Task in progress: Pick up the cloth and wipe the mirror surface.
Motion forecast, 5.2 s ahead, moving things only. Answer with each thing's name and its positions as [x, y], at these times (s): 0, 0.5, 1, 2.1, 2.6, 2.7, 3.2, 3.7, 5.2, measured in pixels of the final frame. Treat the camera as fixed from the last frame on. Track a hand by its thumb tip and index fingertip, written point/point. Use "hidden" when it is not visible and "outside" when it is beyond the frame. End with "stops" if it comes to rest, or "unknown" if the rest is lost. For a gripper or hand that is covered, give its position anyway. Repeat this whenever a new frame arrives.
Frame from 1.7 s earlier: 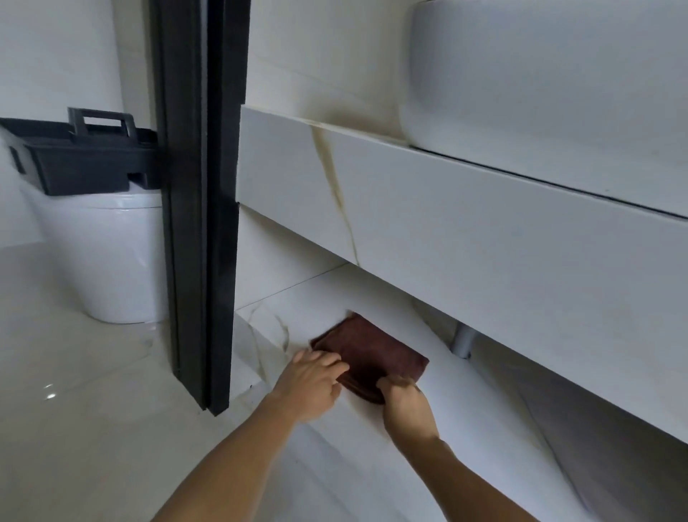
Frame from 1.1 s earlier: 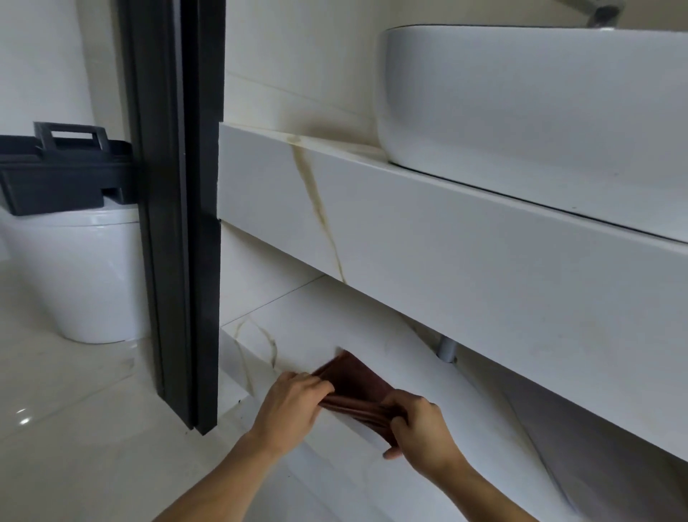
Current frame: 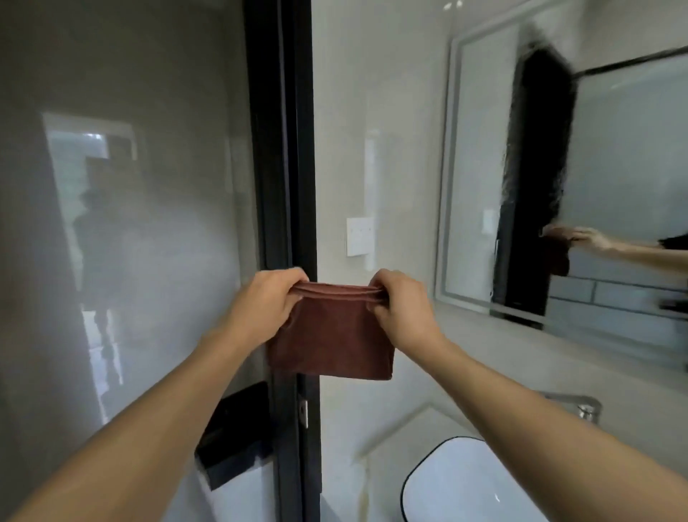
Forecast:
brown folded cloth: [332, 332] [507, 208] [606, 159] [591, 64] [617, 48] [564, 47] outside [494, 42] [566, 137]
left hand: [299, 293]/[307, 288] [487, 150]/[482, 147] [563, 119]/[560, 117] [611, 50]/[591, 26] [654, 33]/outside [591, 31]/[565, 10] outside [517, 23]/[489, 18] [582, 144]/[583, 107]
right hand: [376, 302]/[372, 293] [575, 153]/[577, 145] [661, 111]/[657, 101] [668, 60]/[655, 40] [665, 19]/outside [654, 23]/[634, 6] [624, 29]/[615, 2] [571, 53]/[561, 32] [570, 65]/[580, 34]

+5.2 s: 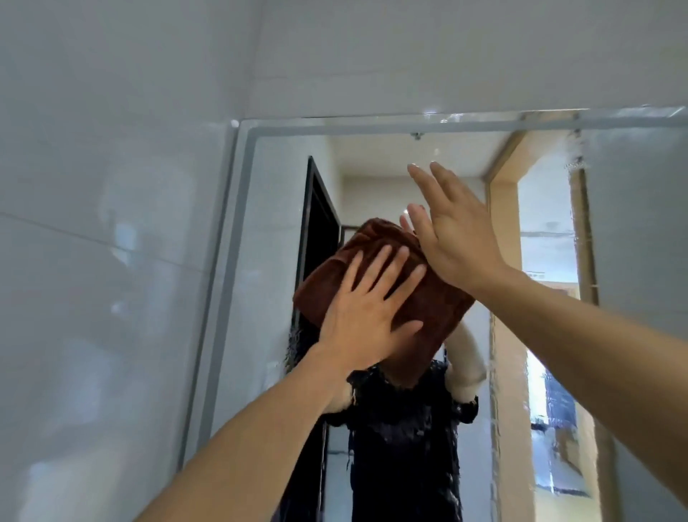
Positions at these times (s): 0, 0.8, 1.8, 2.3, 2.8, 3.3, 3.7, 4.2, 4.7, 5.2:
brown folded cloth: [384, 298] [346, 355] [249, 438] [256, 505] outside outside [414, 487] [400, 304] [430, 269] [472, 155]
left hand: [418, 317]/[414, 265] [380, 362]/[372, 316] [281, 415]/[247, 387] [289, 509]/[272, 455] outside outside [469, 515]/[462, 451] [395, 291]/[415, 263] [313, 247]/[330, 233] [378, 174]/[378, 152]
right hand: [414, 203]/[415, 170] [453, 253]/[452, 214] [499, 343]/[481, 292] [403, 387]/[390, 341] [398, 442]/[382, 391] [372, 481]/[356, 422] [470, 426]/[444, 396] [419, 332]/[414, 294] [392, 261]/[415, 223] [439, 152]/[449, 118]

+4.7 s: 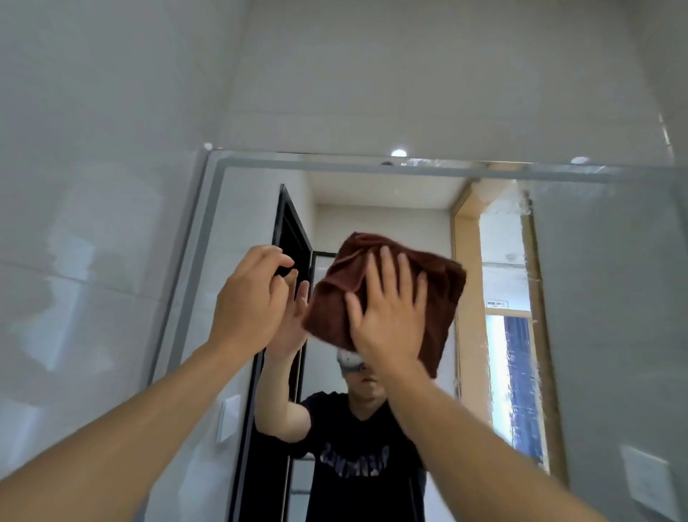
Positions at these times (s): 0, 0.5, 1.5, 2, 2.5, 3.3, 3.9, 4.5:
brown folded cloth: [387, 301] [426, 197] [633, 214] [546, 220] [585, 219] [616, 281] [678, 321] [631, 382]
left hand: [273, 278]/[290, 265] [339, 211]/[340, 190] [456, 251]/[446, 239] [480, 225]/[479, 206] [434, 236]/[445, 206] [459, 274]/[456, 255] [471, 297]/[465, 279] [490, 327]/[473, 291]
right hand: [351, 293]/[374, 257] [397, 192]/[407, 162] [598, 204]/[615, 183] [519, 227]/[512, 191] [550, 217]/[563, 190] [578, 284]/[583, 257] [646, 310]/[668, 288] [593, 382]/[604, 335]

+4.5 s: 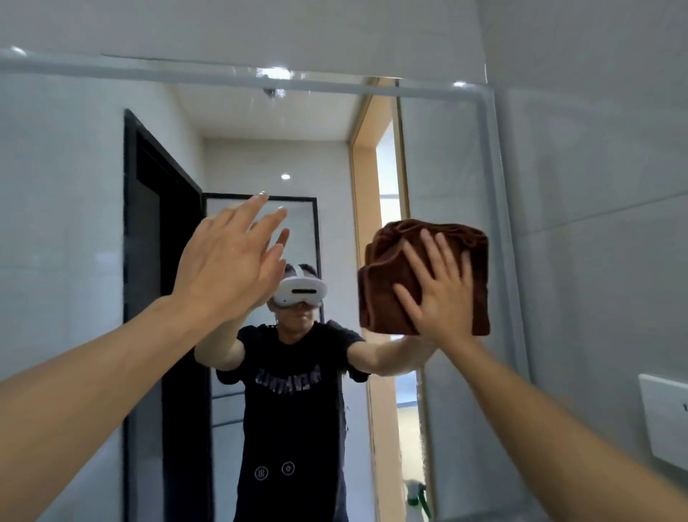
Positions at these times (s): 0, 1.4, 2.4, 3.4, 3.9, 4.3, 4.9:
brown folded cloth: [425, 279] [338, 403] [355, 451] outside [347, 518] [497, 476] outside
left hand: [280, 243]/[279, 210] [320, 317]/[326, 274] [347, 339]/[351, 293] [256, 422]/[265, 373] [275, 418]/[286, 367] [330, 363]/[334, 322] [135, 377]/[146, 326]
right hand: [398, 283]/[409, 243] [307, 418]/[306, 371] [318, 455]/[327, 410] [344, 509]/[385, 495] [334, 493]/[377, 475] [488, 463]/[515, 448] outside

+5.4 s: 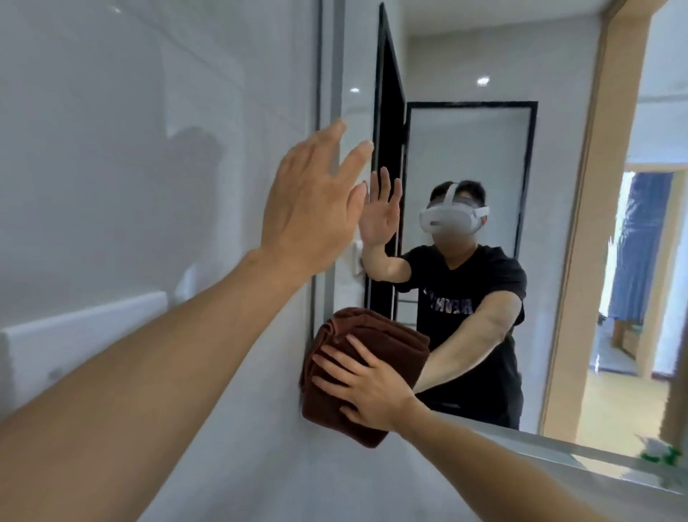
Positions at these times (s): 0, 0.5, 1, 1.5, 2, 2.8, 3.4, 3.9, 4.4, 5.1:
brown folded cloth: [361, 373] [415, 256] outside [503, 69] [439, 90] outside [365, 3] outside [407, 22] outside
left hand: [352, 181]/[356, 143] [346, 160]/[344, 125] [425, 129]/[422, 93] [414, 85]/[413, 50] [463, 51]/[430, 37] outside outside outside [442, 6]/outside outside
right hand: [350, 405]/[325, 374] [382, 282]/[364, 242] outside [437, 87]/[445, 32] [486, 22]/outside outside outside outside outside outside

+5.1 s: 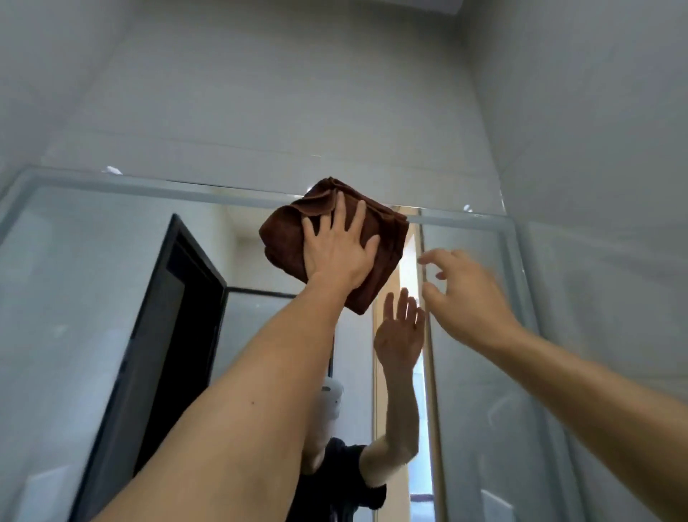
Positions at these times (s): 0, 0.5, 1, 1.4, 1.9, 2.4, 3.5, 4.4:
brown folded cloth: [335, 242] [481, 258] [507, 334] [389, 258] [367, 414] [261, 373] [499, 467] outside
left hand: [374, 234]/[359, 200] [522, 254]/[523, 225] [555, 354]/[546, 301] [434, 261]/[414, 220] [395, 445]/[405, 376] [315, 382]/[293, 323] [552, 512]/[537, 427] outside
right hand: [421, 281]/[414, 256] [568, 283]/[541, 267] [586, 297]/[556, 279] [538, 288]/[512, 261] [451, 321]/[435, 302] [385, 318]/[364, 299] [591, 465]/[552, 448] outside

